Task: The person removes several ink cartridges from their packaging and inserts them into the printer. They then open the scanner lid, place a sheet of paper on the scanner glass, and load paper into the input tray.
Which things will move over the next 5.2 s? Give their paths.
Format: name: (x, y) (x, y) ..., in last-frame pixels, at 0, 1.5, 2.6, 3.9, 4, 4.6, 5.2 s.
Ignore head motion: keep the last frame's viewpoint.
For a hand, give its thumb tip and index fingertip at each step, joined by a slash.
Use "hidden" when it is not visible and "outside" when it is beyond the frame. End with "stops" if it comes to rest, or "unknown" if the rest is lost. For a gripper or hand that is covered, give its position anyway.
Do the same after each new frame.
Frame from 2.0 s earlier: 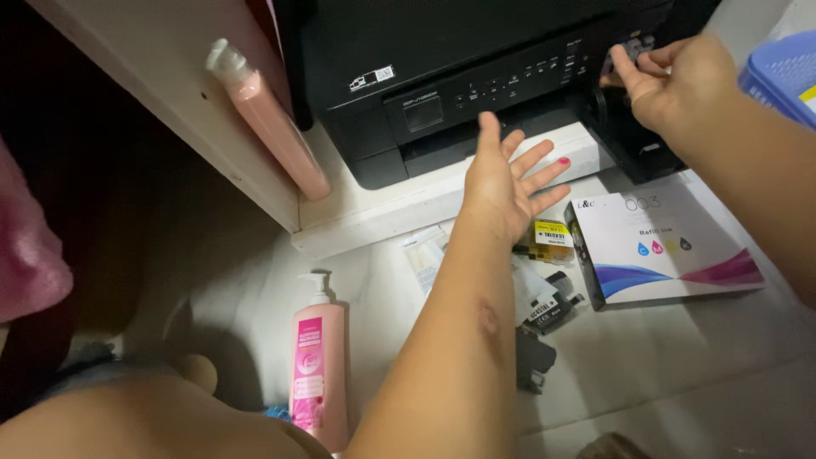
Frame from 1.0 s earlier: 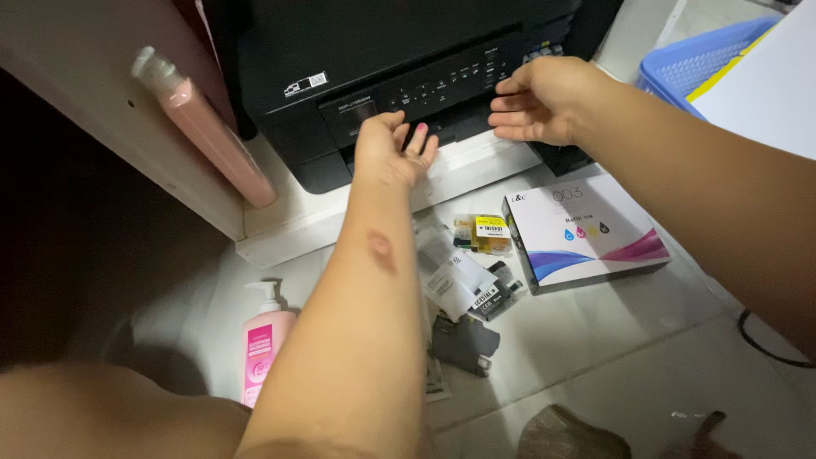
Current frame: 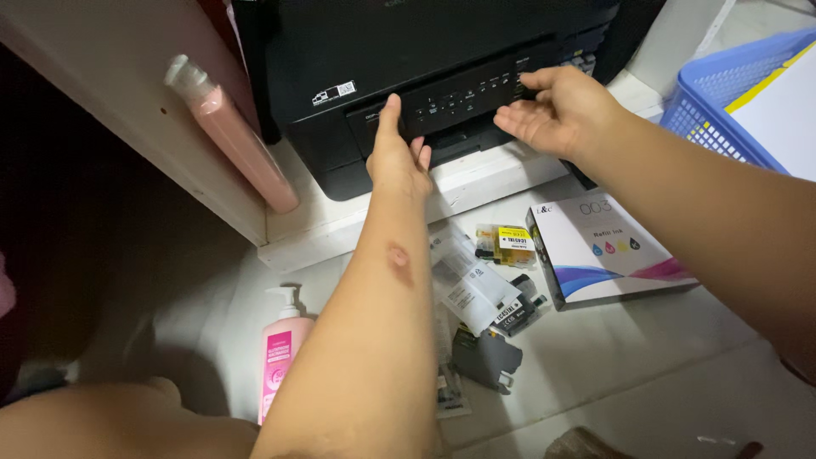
left hand: (391, 95)/(401, 124) (391, 90)/(398, 124) (393, 93)/(401, 123) (349, 169)/(384, 145) (353, 176)/(390, 145) (421, 159)/(446, 142) (453, 156)/(444, 134)
right hand: (525, 75)/(524, 98) (522, 47)/(513, 63) (519, 51)/(504, 65) (571, 53)/(522, 78) (575, 60)/(527, 91) (588, 66)/(574, 80) (506, 175)/(480, 97)

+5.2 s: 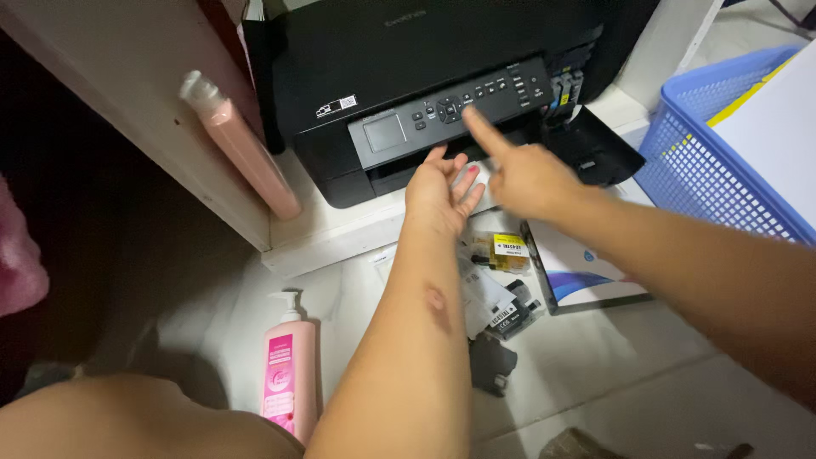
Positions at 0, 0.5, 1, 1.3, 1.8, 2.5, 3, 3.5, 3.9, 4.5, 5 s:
left hand: (452, 165)/(443, 145) (442, 158)/(446, 151) (422, 137)/(427, 142) (424, 137)/(430, 142) (415, 134)/(430, 142) (431, 165)/(433, 142) (422, 157)/(431, 146) (368, 154)/(379, 155) (355, 161)/(375, 158) (352, 166)/(383, 158) (354, 166)/(381, 161)
right hand: (503, 183)/(477, 110) (511, 160)/(517, 78) (481, 176)/(452, 112) (509, 164)/(521, 80) (534, 155)/(545, 74) (550, 170)/(546, 80) (544, 170)/(547, 79) (546, 169)/(546, 78) (545, 159)/(546, 76) (544, 157)/(551, 73) (545, 165)/(553, 86)

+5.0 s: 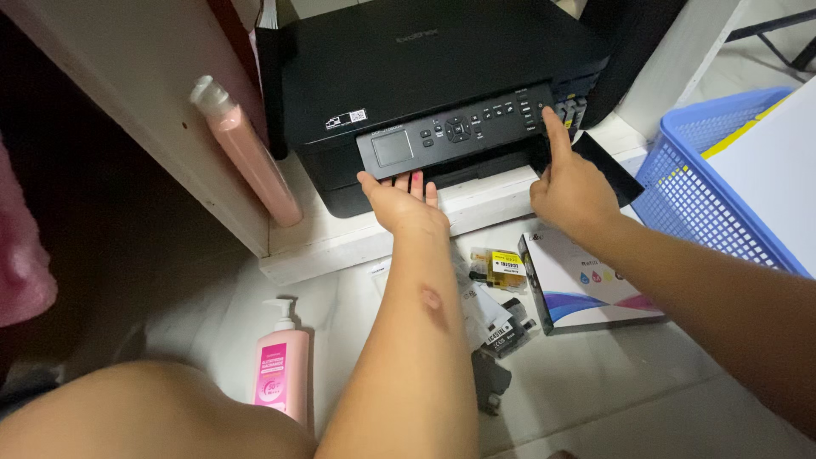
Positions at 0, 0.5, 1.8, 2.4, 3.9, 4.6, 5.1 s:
left hand: (360, 177)/(386, 173) (358, 175)/(387, 168) (362, 178)/(391, 169) (362, 177)/(390, 165) (475, 176)/(421, 125) (478, 185)/(425, 144) (459, 192)/(409, 165)
right hand: (548, 187)/(560, 112) (536, 196)/(536, 119) (522, 176)/(539, 90) (516, 181)/(523, 99) (504, 189)/(499, 120) (505, 194)/(501, 122) (506, 191)/(514, 132)

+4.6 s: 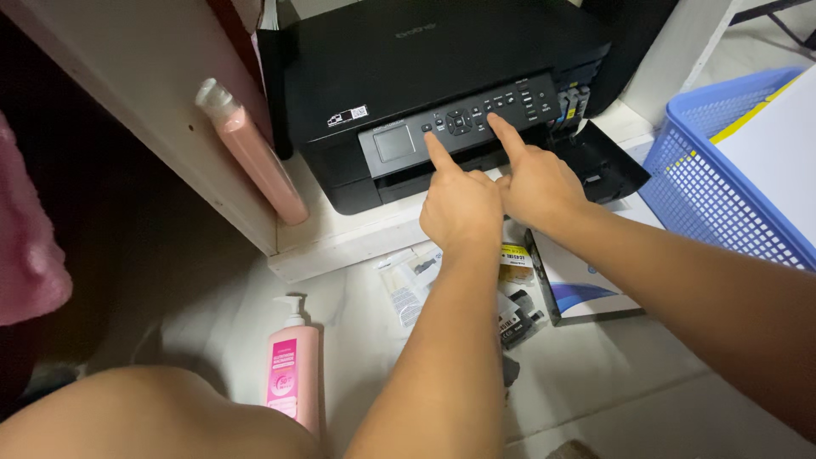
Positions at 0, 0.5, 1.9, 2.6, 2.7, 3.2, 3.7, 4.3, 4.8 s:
ink compartment door: (602, 162) (602, 162) (602, 162) (602, 162) (602, 162) (602, 162) (602, 162) (602, 162) (578, 116)
left hand: (477, 179)/(423, 140) (459, 186)/(408, 160) (429, 196)/(405, 163) (416, 161)/(414, 155) (414, 163)/(411, 155) (426, 160)/(426, 147) (450, 154)/(460, 171) (468, 171)/(483, 177) (481, 155)/(525, 161)
right hand: (505, 187)/(499, 115) (507, 184)/(513, 124) (502, 181)/(521, 135) (512, 160)/(508, 156) (514, 154)/(506, 155) (519, 147)/(522, 127) (532, 174)/(524, 176) (651, 135)/(619, 153) (668, 94)/(611, 106)

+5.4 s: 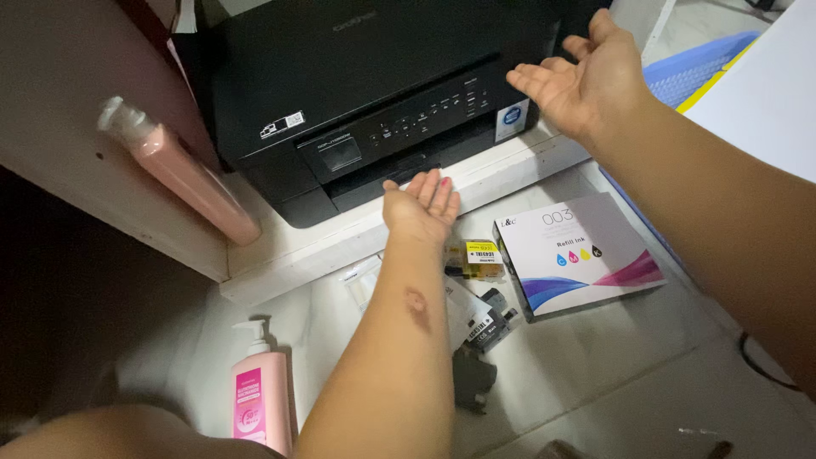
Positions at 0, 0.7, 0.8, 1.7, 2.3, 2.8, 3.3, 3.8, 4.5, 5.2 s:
white refill ink box: (575, 255) (575, 255) (575, 255) (573, 259) (572, 236) (561, 187) (564, 183) (563, 191) (620, 213) (616, 217)
left hand: (389, 184)/(424, 174) (382, 168)/(394, 182) (379, 167)/(393, 182) (515, 254)/(511, 263) (532, 244)/(511, 231) (515, 203)/(493, 158) (481, 182)/(479, 173) (401, 157)/(411, 174) (407, 157)/(417, 166) (405, 158)/(413, 166)
right hand: (603, 19)/(569, 41) (564, 92)/(541, 101) (570, 99)/(551, 106) (609, 226)/(615, 216) (617, 142)/(612, 165) (622, 120)/(617, 129) (618, 123)/(617, 115) (549, 203)/(534, 164) (587, 170)/(593, 131) (554, 176)/(553, 154)

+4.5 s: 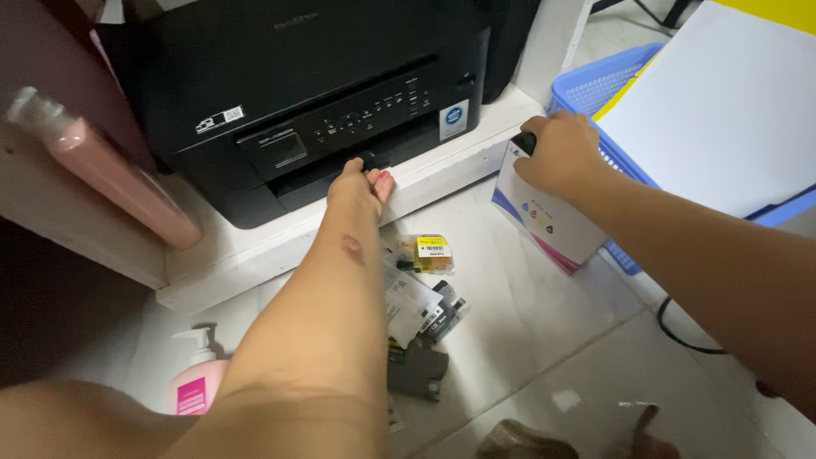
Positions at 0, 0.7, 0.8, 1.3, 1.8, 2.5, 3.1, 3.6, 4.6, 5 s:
black paper tray: (361, 167) (363, 168) (359, 168) (362, 173) (373, 182) (404, 196) (400, 208) stops
black book: (125, 84) (125, 84) (125, 84) (125, 84) (125, 84) (125, 84) (125, 84) (122, 23) (56, 5) outside
black scanner lid: (311, 43) (311, 43) (311, 43) (311, 43) (311, 43) (311, 43) (311, 43) (311, 43) (311, 43) (322, 28)
left hand: (356, 158)/(367, 167) (355, 159)/(363, 167) (355, 159)/(364, 170) (355, 159)/(371, 174) (372, 188)/(386, 203) (340, 144)/(381, 172) (153, 112)/(131, 106) (161, 67)/(138, 90) (92, 59)/(97, 81) (151, 77)/(163, 88)
right hand: (522, 164)/(526, 129) (494, 171)/(492, 151) (493, 167)/(488, 148) (481, 169)/(477, 155) (456, 171)/(470, 160) (458, 144)/(466, 161) (503, 54)/(491, 45) (489, 48)/(492, 55) (496, 42)/(508, 33) (501, 38)/(509, 31)

